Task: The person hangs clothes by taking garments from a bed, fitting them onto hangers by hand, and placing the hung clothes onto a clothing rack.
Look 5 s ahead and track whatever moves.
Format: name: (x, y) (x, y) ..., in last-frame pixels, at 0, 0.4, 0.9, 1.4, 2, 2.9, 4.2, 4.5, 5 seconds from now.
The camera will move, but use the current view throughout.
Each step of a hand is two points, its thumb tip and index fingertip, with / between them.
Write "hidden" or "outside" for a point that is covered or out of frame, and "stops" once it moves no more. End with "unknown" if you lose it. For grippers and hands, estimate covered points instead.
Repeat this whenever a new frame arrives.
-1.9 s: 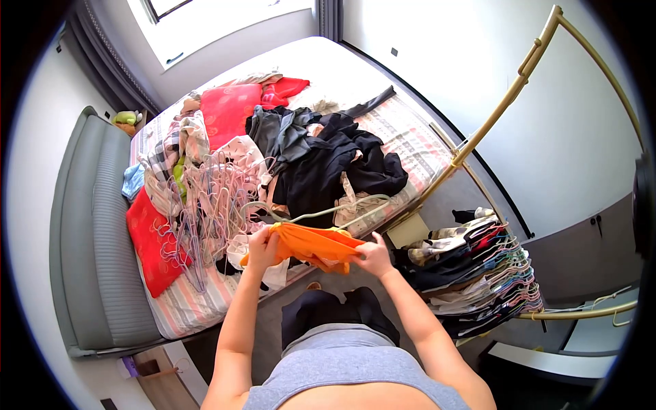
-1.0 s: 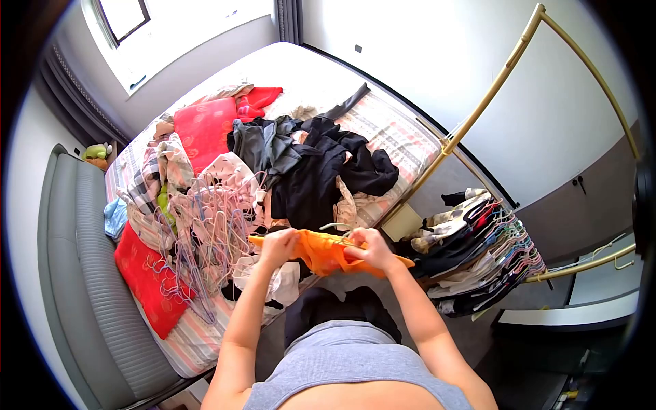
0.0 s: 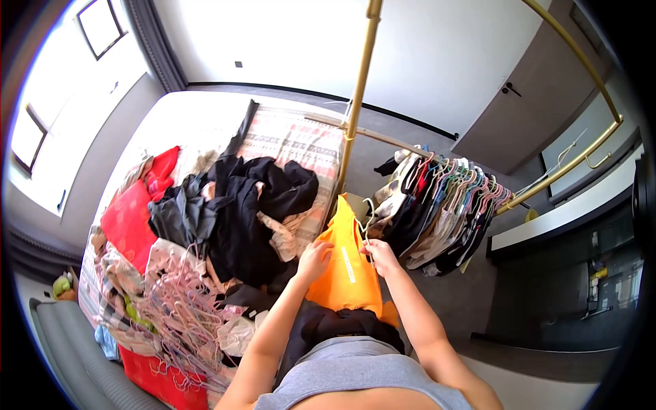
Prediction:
orange T-shirt: (343, 264) (362, 203) (385, 186) (385, 197) stops
pale green hanger: (366, 228) (382, 174) (413, 160) (413, 172) hidden hidden hidden hidden hidden
black garment: (238, 228) (238, 228) (238, 228) (238, 228) (238, 228) (236, 227) (236, 320) (238, 338) (235, 335)
left hand: (330, 254)/(331, 248) (372, 201)/(370, 197) (411, 182)/(408, 177) (379, 199)/(377, 194) (245, 268)/(240, 268) (218, 253)/(220, 252) (233, 396)/(216, 394) outside/(218, 407) (221, 403)/(216, 400)
right hand: (365, 245)/(361, 243) (379, 191)/(377, 187) (402, 173)/(403, 169) (394, 189)/(399, 180) (295, 226)/(291, 224) (242, 254)/(234, 251) (229, 394)/(225, 394) (230, 389)/(224, 388) (229, 336)/(231, 329)

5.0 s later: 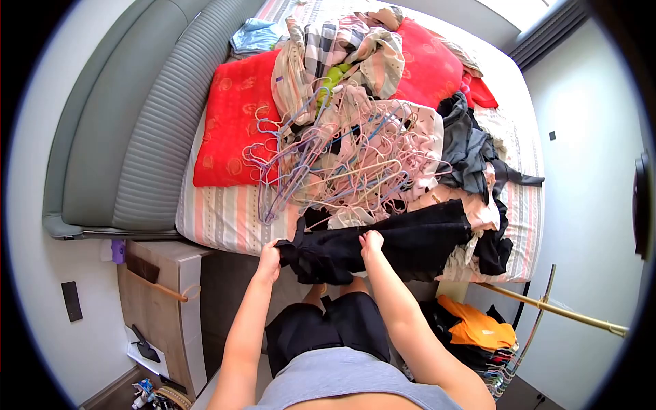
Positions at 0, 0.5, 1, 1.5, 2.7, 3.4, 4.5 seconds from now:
black garment: (379, 246) (381, 236) (370, 242) (384, 244) (426, 284) (426, 279) (400, 261)
pink hanger: hidden (341, 177) (350, 183) (366, 234) (435, 329) (442, 310) (415, 263)
left hand: (283, 250)/(288, 244) (296, 229)/(301, 239) (271, 213)/(281, 220) (336, 247)/(333, 244) (444, 341)/(448, 333) (431, 322)/(437, 319) (370, 263)/(382, 262)
right hand: (365, 230)/(369, 227) (365, 196)/(362, 198) (410, 212)/(402, 209) (429, 259)/(419, 256) (440, 324)/(436, 326) (472, 321)/(473, 318) (458, 282)/(456, 279)

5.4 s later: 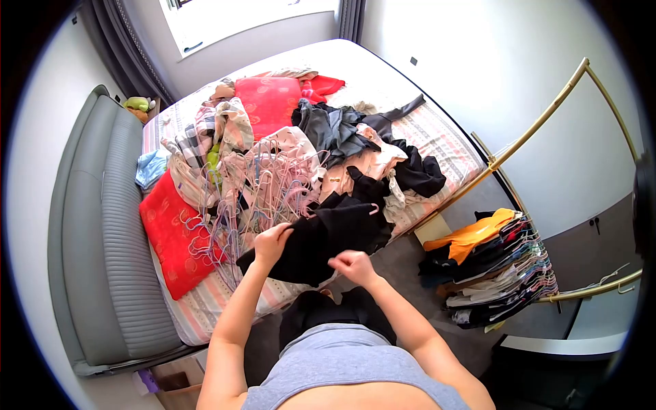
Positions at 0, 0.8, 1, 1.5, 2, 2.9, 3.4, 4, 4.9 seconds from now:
black garment: (323, 241) (357, 238) (377, 251) (431, 263) (445, 277) (448, 230) (470, 223) (469, 229) (473, 237)
pink hanger: (343, 251) (412, 234) (438, 246) (503, 277) (514, 283) (495, 207) (514, 207) (515, 222) (513, 231)
left hand: (291, 230)/(288, 225) (357, 234)/(354, 236) (376, 200)/(377, 201) (470, 208)/(466, 207) (477, 236)/(477, 226) (477, 206)/(478, 203) (505, 213)/(507, 207) (502, 231)/(507, 223) (444, 202)/(444, 200)
right hand: (333, 263)/(340, 263) (416, 236)/(414, 238) (436, 255)/(440, 251) (496, 280)/(499, 277) (509, 282)/(506, 284) (489, 209)/(488, 208) (510, 210)/(508, 210) (513, 233)/(512, 231) (474, 210)/(472, 208)

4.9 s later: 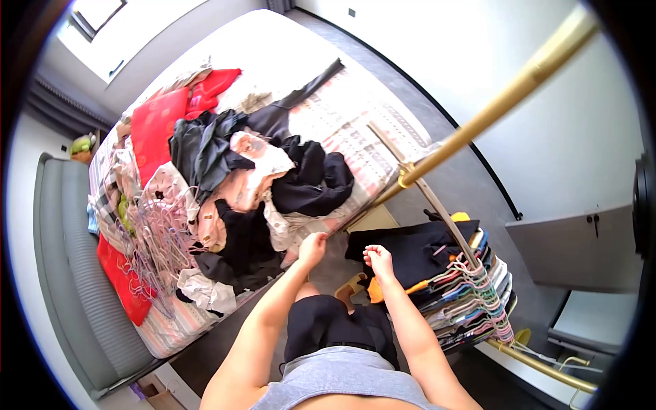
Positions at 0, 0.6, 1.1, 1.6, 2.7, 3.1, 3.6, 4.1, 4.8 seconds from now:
pink and white patterned garment: (244, 181) (247, 192) (240, 188) (243, 206) (175, 307) (183, 293) (178, 309) (186, 299) (181, 299)
left hand: (324, 240)/(325, 235) (209, 235)/(196, 236) (217, 222)/(217, 223) (222, 254)/(211, 244) (143, 325)/(143, 323) (149, 319)/(148, 317) (153, 338)/(148, 331) (153, 323)/(150, 316) (135, 308)/(140, 306)
right hand: (368, 251)/(365, 249) (279, 224)/(278, 223) (259, 233)/(260, 229) (224, 229)/(224, 231) (141, 314)/(137, 306) (156, 293)/(159, 294) (178, 282)/(181, 280) (143, 271)/(142, 275) (157, 276)/(159, 271)

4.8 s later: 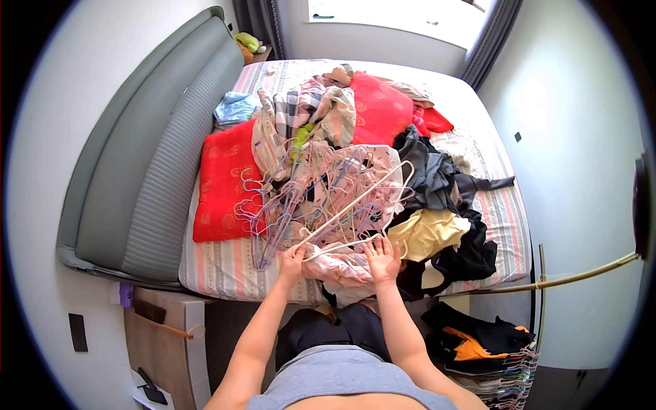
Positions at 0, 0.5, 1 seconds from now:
pink and white patterned garment: (340, 271) (358, 275) (382, 289)
cream hanger: (361, 217) (403, 260) (406, 281)
left hand: (303, 246)/(309, 248) (307, 253)/(305, 244) (386, 288)/(396, 267)
right hand: (397, 244)/(383, 237) (414, 256)/(408, 263) (415, 289)/(414, 285)

